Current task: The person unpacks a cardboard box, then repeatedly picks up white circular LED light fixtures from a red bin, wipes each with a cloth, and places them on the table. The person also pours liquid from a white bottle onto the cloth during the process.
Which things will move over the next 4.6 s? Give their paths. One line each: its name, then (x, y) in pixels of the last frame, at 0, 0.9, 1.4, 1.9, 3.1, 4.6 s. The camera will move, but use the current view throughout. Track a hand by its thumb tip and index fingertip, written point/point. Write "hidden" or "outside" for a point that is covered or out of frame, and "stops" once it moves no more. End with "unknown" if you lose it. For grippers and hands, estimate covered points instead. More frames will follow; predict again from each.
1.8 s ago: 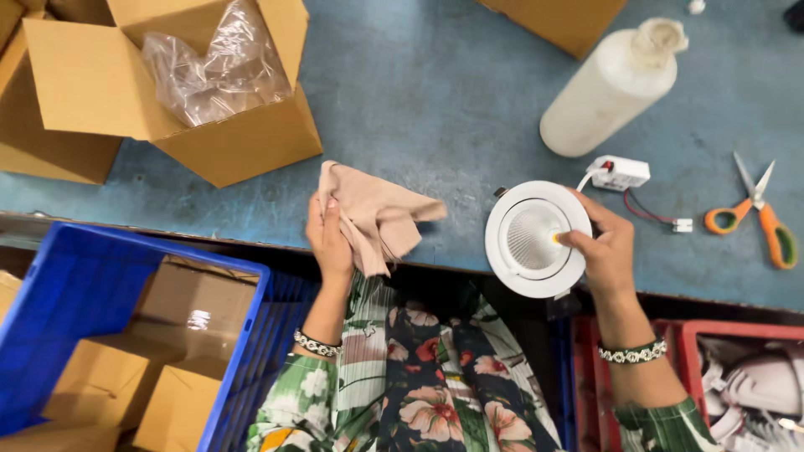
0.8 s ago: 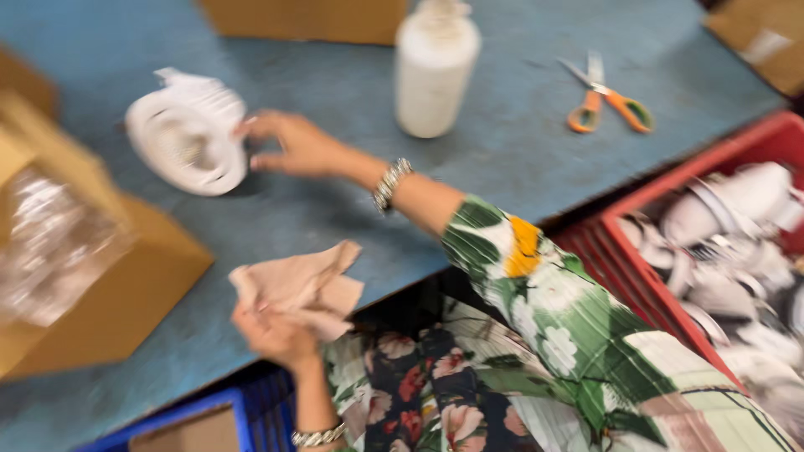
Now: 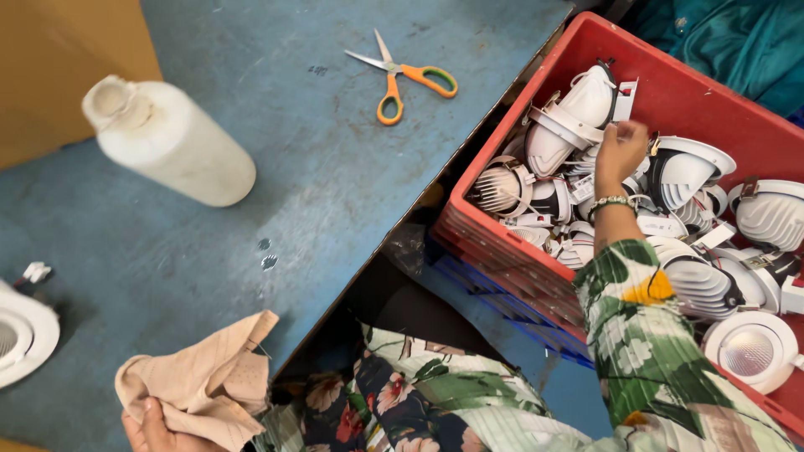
beige cloth: (201, 380) (200, 378) (200, 377) (196, 372) outside (159, 413)
white round LED fixture: (582, 107) (584, 113) (664, 69) (317, 220) (178, 339) (177, 337)
right hand: (607, 122)/(619, 121) (588, 89)/(622, 80) (728, 65)/(718, 63) (326, 147)/(322, 153) (168, 329)/(113, 311) (140, 307)/(127, 303)

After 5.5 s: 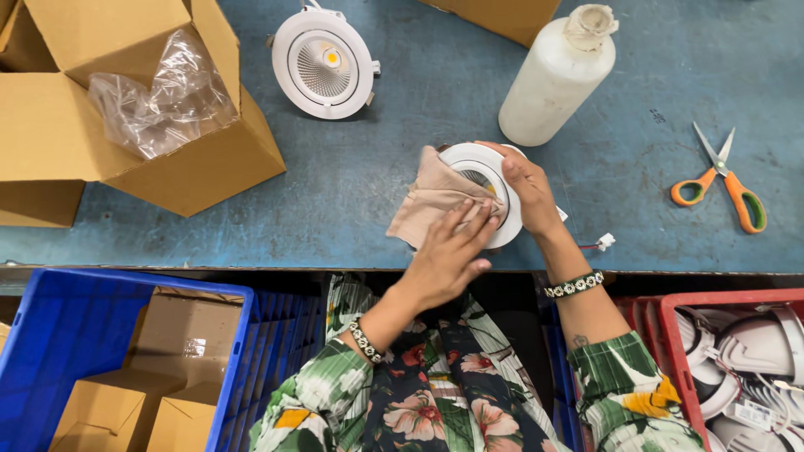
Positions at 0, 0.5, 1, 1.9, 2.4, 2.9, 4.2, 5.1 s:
beige cloth: (433, 201) (412, 214) (400, 212) (420, 217) (405, 208) (426, 148) (413, 228) (415, 222)
white round LED fixture: (477, 195) (476, 190) (474, 191) (479, 192) (478, 192) (478, 189) (467, 183) (465, 182)
left hand: (481, 256)/(487, 216) (469, 257)/(453, 204) (456, 238)/(434, 192) (476, 264)/(464, 211) (463, 230)/(446, 185) (466, 175)/(478, 146) (448, 247)/(469, 234) (439, 248)/(454, 238)
right hand: (506, 158)/(478, 148) (510, 154)/(480, 144) (508, 156)/(480, 145) (510, 151)/(480, 148) (513, 152)/(483, 145) (536, 147)/(483, 140) (496, 145)/(478, 136) (495, 143)/(473, 135)

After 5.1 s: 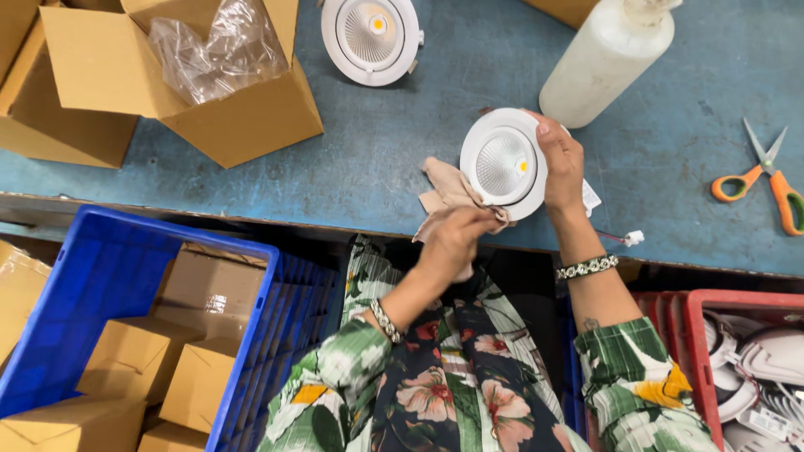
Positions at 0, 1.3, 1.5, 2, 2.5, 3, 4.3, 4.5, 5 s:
beige cloth: (450, 198) (428, 170) (428, 173) (425, 177) (424, 169) (448, 183) (428, 195) (430, 197) (443, 200)
white plastic bottle: (605, 60) (526, 38) (505, 39) (500, 47) (623, 26) (637, 69) stops
left hand: (471, 227)/(487, 218) (426, 154)/(433, 139) (425, 154)/(432, 139) (424, 156)/(432, 139) (423, 153)/(430, 138) (444, 214)/(463, 198) (467, 224)/(488, 203) (471, 231)/(495, 202) (466, 226)/(491, 196)
right hand: (544, 124)/(521, 116) (518, 80)/(478, 59) (498, 86)/(450, 75) (493, 90)/(452, 72) (585, 68)/(670, 4) (569, 135)/(605, 96) (535, 126)/(522, 102) (532, 116)/(519, 95) (528, 111)/(513, 94)

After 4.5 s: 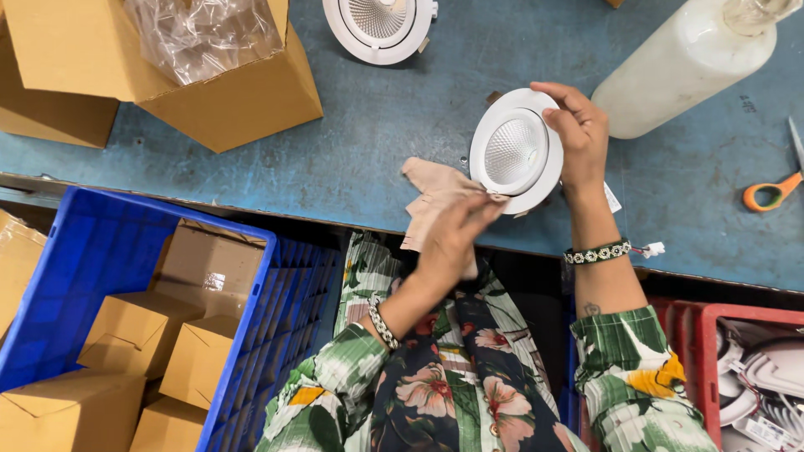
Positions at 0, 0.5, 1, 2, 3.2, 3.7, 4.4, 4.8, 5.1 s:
beige cloth: (436, 201) (449, 203) (436, 197) (436, 199) (439, 200) (439, 205) (409, 185) (439, 192) (437, 189)
white round LED fixture: (518, 151) (516, 148) (513, 149) (515, 149) (517, 149) (517, 151) (522, 165) stops
left hand: (479, 237)/(507, 208) (473, 232)/(502, 200) (473, 231)/(497, 200) (466, 235)/(493, 199) (466, 231)/(496, 204) (466, 231)/(496, 202) (451, 204)/(471, 181) (483, 227)/(505, 206) (482, 219)/(505, 202)
right hand: (550, 114)/(536, 90) (546, 108)/(530, 88) (547, 107)/(531, 86) (550, 110)/(534, 88) (551, 114)/(536, 90) (550, 114)/(536, 90) (559, 136)/(533, 107) (558, 136)/(532, 110) (551, 133)/(523, 116)

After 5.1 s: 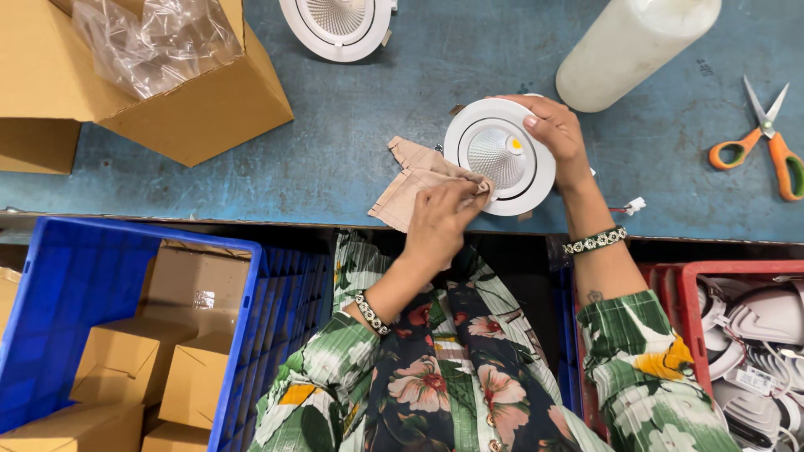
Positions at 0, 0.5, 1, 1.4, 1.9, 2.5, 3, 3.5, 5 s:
beige cloth: (418, 185) (488, 147) (483, 140) (490, 148) (468, 127) (450, 191) (372, 155) (381, 154) (391, 186)
white round LED fixture: (500, 156) (499, 153) (503, 163) (501, 164) (496, 162) (497, 156) (496, 152) (456, 9) outside
white round LED fixture: (766, 316) (766, 316) (766, 316) (766, 316) (766, 316) (766, 316) (766, 316) (766, 316) outside
left hand: (465, 212)/(487, 192) (527, 178)/(549, 150) (523, 189)/(545, 163) (520, 192)/(545, 166) (490, 163)/(513, 125) (465, 239)/(480, 199) (377, 177)/(385, 140) (386, 184)/(393, 160) (363, 152)/(363, 152)
right hand: (528, 121)/(499, 105) (551, 95)/(517, 106) (541, 103)/(510, 110) (545, 105)/(511, 112) (539, 108)/(511, 110) (545, 99)/(510, 104) (507, 133)/(501, 101) outside outside

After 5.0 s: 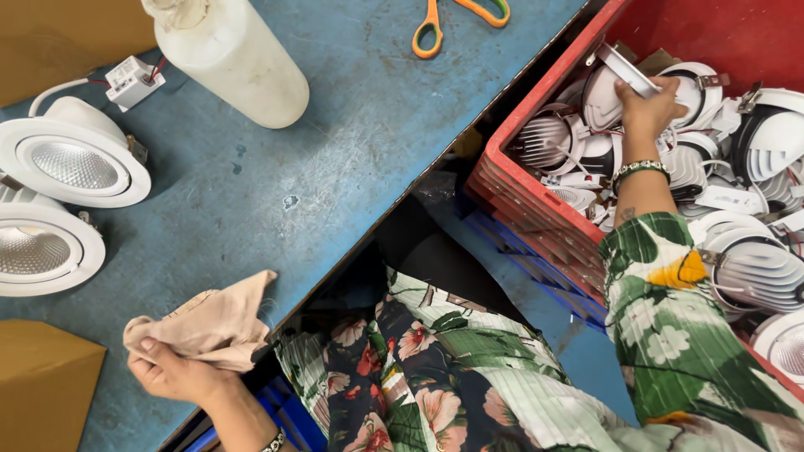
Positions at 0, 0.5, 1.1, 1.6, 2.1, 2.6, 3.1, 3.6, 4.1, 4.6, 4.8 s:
beige cloth: (207, 326) (215, 324) (203, 332) (208, 325) (191, 333) (168, 276) (155, 258) (209, 266) (212, 297) (223, 298) (193, 286)
white round LED fixture: (617, 85) (626, 92) (522, 41) (136, 311) (98, 338) (86, 357) (108, 351) (104, 353) (107, 351) (116, 349) (130, 342)
left hand: (143, 341)/(151, 334) (152, 332)/(158, 327) (166, 339)/(142, 331) (172, 334)/(157, 328) (143, 331)/(135, 319) (220, 277)/(205, 252) (222, 263)/(215, 244) (251, 277)/(247, 258) (283, 296)/(261, 277) (275, 293)/(264, 276) (247, 276)/(233, 257)
right hand: (617, 86)/(653, 82) (626, 93)/(665, 84) (576, 77)/(586, 70) (288, 231)/(263, 215) (216, 233)/(174, 179) (199, 215)/(172, 186) (206, 212)/(177, 194) (204, 214)/(175, 196) (209, 218)/(177, 199) (213, 222)/(185, 202) (221, 222)/(194, 203)

